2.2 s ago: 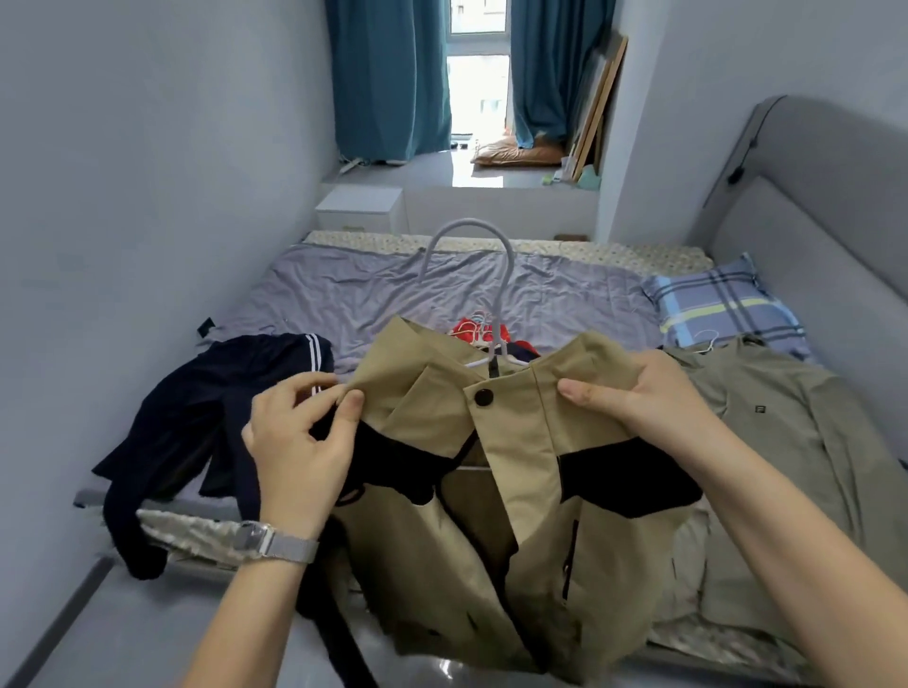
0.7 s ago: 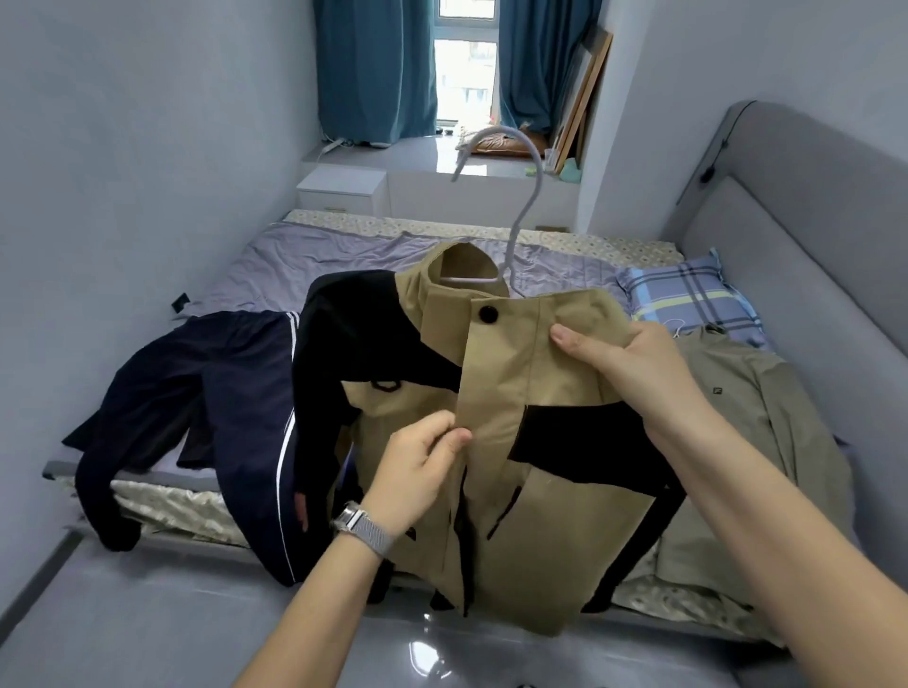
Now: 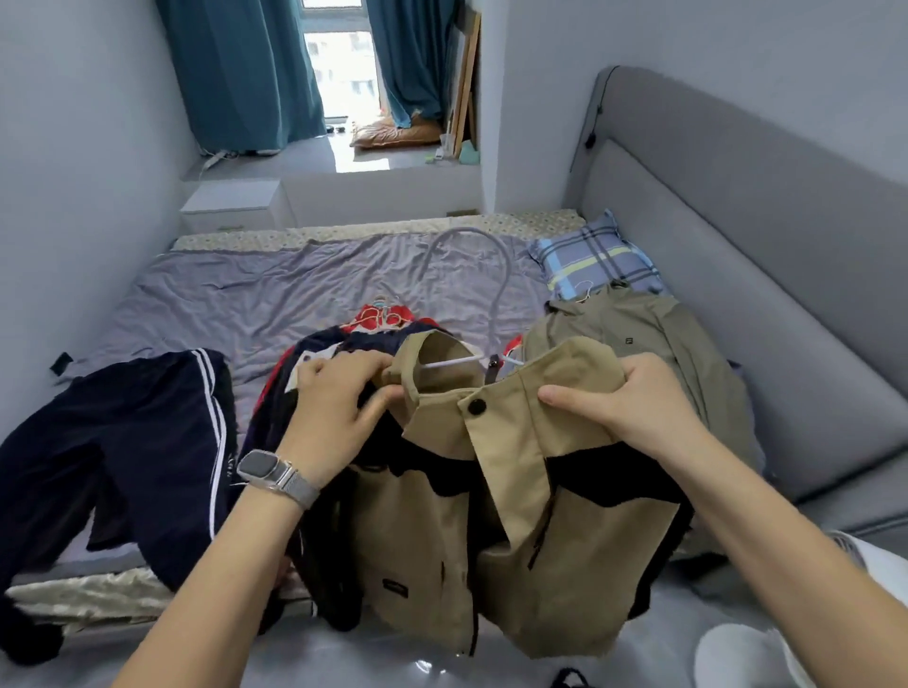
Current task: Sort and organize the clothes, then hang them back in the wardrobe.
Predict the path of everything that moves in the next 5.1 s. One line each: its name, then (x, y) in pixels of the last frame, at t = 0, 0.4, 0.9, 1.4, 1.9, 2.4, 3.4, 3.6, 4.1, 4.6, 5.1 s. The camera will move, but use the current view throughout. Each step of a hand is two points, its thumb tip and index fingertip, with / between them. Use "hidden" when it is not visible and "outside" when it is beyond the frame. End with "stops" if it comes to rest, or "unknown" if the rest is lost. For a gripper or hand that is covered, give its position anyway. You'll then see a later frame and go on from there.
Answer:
khaki and black jacket on hanger: (490, 504) (641, 457) (658, 352) (625, 383) (602, 388) (592, 357) stops
navy trousers on white hanger: (355, 343) (355, 343) (355, 343) (355, 343) (355, 343) (355, 343) (379, 346) (379, 324) (407, 283) (328, 356) (37, 541)
left hand: (398, 383)/(407, 369) (597, 307)/(588, 323) (617, 202)/(620, 199) (529, 294)/(537, 276) (488, 325)/(498, 305) (378, 333)/(384, 316) (339, 338)/(334, 318) (340, 305)/(333, 288) (350, 270)/(356, 275) (189, 346)/(202, 343) outside
right hand: (536, 397)/(551, 395) (730, 307)/(752, 330) (729, 181)/(747, 189) (653, 251)/(665, 257) (625, 284)/(641, 261) (468, 324)/(471, 322) (392, 313)/(417, 320) (396, 295)/(424, 306) (422, 265)/(444, 286) (308, 303)/(331, 309) outside

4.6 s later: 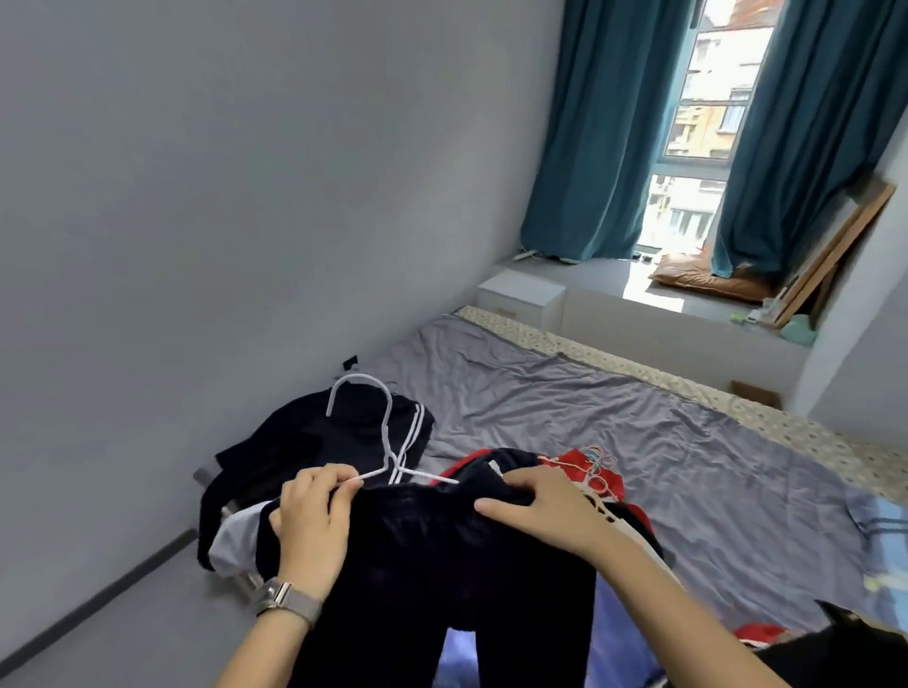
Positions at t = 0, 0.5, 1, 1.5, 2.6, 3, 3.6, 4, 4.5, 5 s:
navy trousers on white hanger: (454, 589) (181, 567) (202, 441) (251, 383) (305, 397) (319, 419) (336, 446) stops
left hand: (354, 477)/(363, 482) (81, 446)/(91, 452) (139, 356)/(142, 355) (211, 306)/(215, 305) (324, 330)/(326, 336) unknown
right hand: (474, 501)/(498, 513) (186, 455)/(209, 467) (225, 356)/(263, 371) (315, 351)/(323, 345) (308, 424)/(311, 421) unknown

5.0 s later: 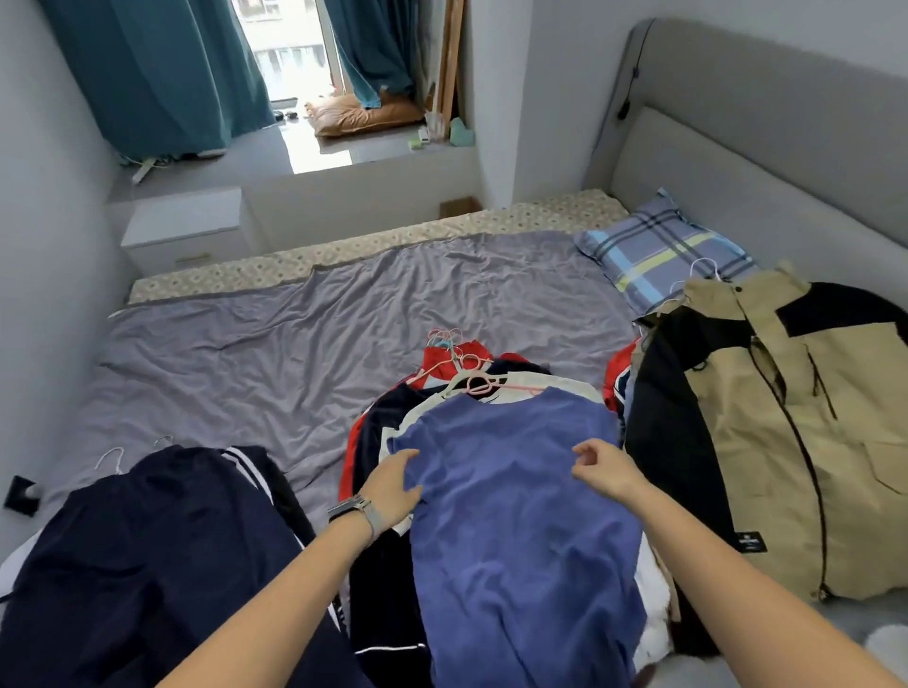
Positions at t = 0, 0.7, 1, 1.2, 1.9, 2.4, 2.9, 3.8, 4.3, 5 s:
blue T-shirt on pink hanger: (518, 532) (518, 532) (504, 504) (497, 516) (488, 558) (514, 537) (556, 543) outside outside outside
left hand: (418, 489)/(416, 452) (519, 403)/(483, 392) (502, 417)/(471, 407) (493, 430)/(464, 420) (495, 433)/(473, 422) (494, 426)/(468, 415) (520, 417)/(517, 425) outside outside (874, 681)/(813, 667)
right hand: (574, 472)/(574, 454) (575, 404)/(570, 373) (561, 395)/(556, 380) (550, 398)/(551, 392) (552, 460)/(542, 446) (531, 415)/(547, 424) (627, 422)/(631, 411) outside outside outside

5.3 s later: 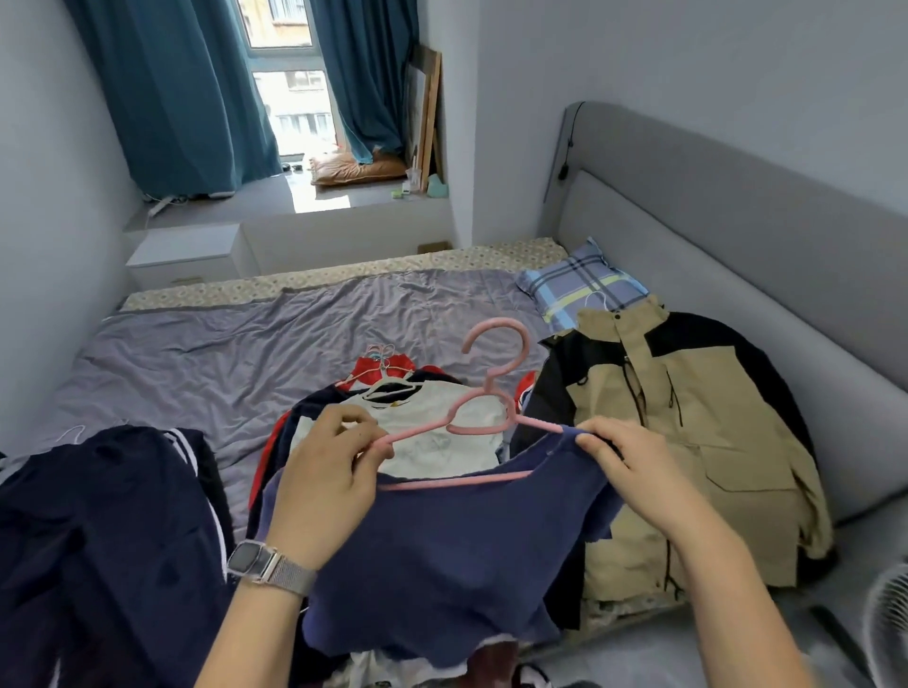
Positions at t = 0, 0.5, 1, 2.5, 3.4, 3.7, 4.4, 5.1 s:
blue T-shirt on pink hanger: (461, 553) (523, 550) (682, 533) (621, 475) (646, 428) stops
white lettered T-shirt on hanger: (418, 447) (418, 447) (418, 447) (418, 447) (418, 447) (418, 447) (418, 447) (387, 399)
left hand: (386, 442)/(391, 458) (485, 427)/(498, 443) (747, 366)/(751, 381) (613, 349)/(626, 339) (564, 361)/(572, 348) (474, 385)/(482, 375) (367, 421)/(365, 412) (366, 423)/(366, 415)
right hand: (579, 435)/(565, 441) (699, 427)/(681, 427) outside/(907, 352) (689, 314)/(685, 323) (600, 349)/(587, 336) (536, 362)/(528, 355) (448, 390)/(441, 383) (416, 387)/(426, 389)

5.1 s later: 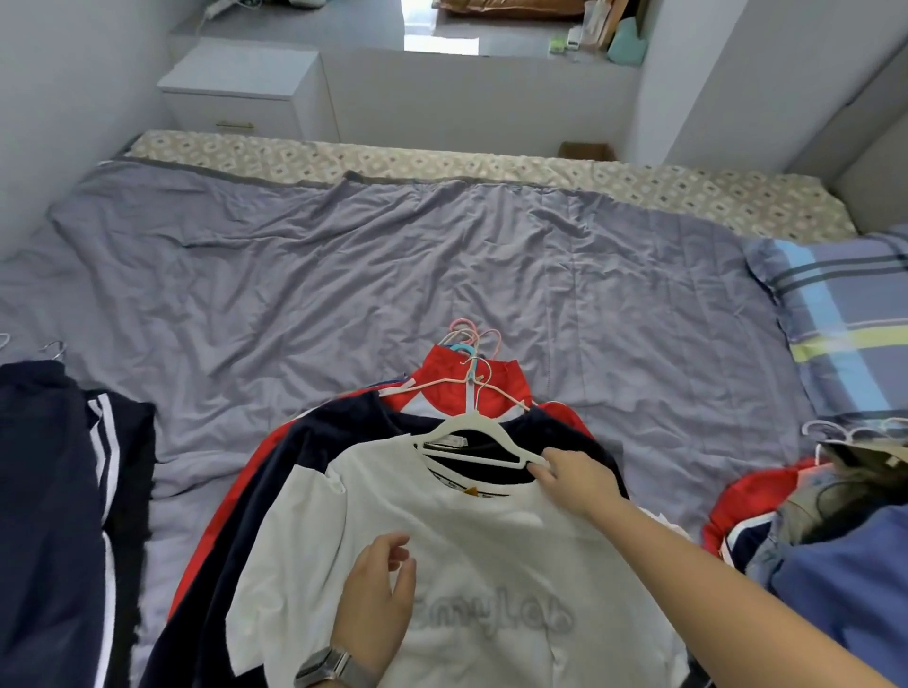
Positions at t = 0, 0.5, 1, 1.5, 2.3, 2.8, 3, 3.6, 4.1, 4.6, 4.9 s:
white lettered T-shirt on hanger: (468, 596) (483, 668) outside hidden hidden hidden hidden hidden outside outside outside
left hand: (407, 558)/(411, 536) (382, 566)/(368, 505) unknown
right hand: (528, 465)/(548, 478) (622, 553)/(647, 566) outside unknown

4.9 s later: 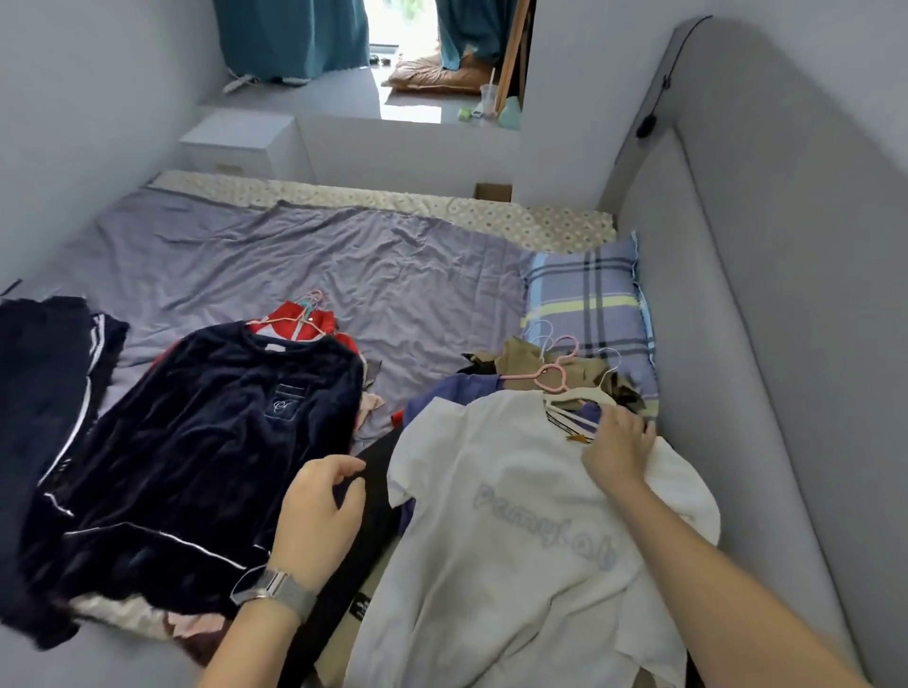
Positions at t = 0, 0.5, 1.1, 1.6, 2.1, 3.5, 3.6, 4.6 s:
white lettered T-shirt on hanger: (532, 546) (565, 516) stops
navy velvet top on hanger: (206, 461) (206, 461) (206, 461) (206, 461) (281, 425) (24, 492) outside outside
left hand: (357, 480)/(366, 462) (141, 516)/(150, 501) (25, 456)/(34, 446) (150, 351)/(156, 340) (225, 342)/(218, 316) outside outside outside
right hand: (600, 450)/(605, 417) (347, 459)/(345, 433) (235, 430)/(242, 415) (228, 372)/(252, 358) (268, 364)/(283, 347) (54, 409)/(66, 421) (19, 438)/(12, 457) outside

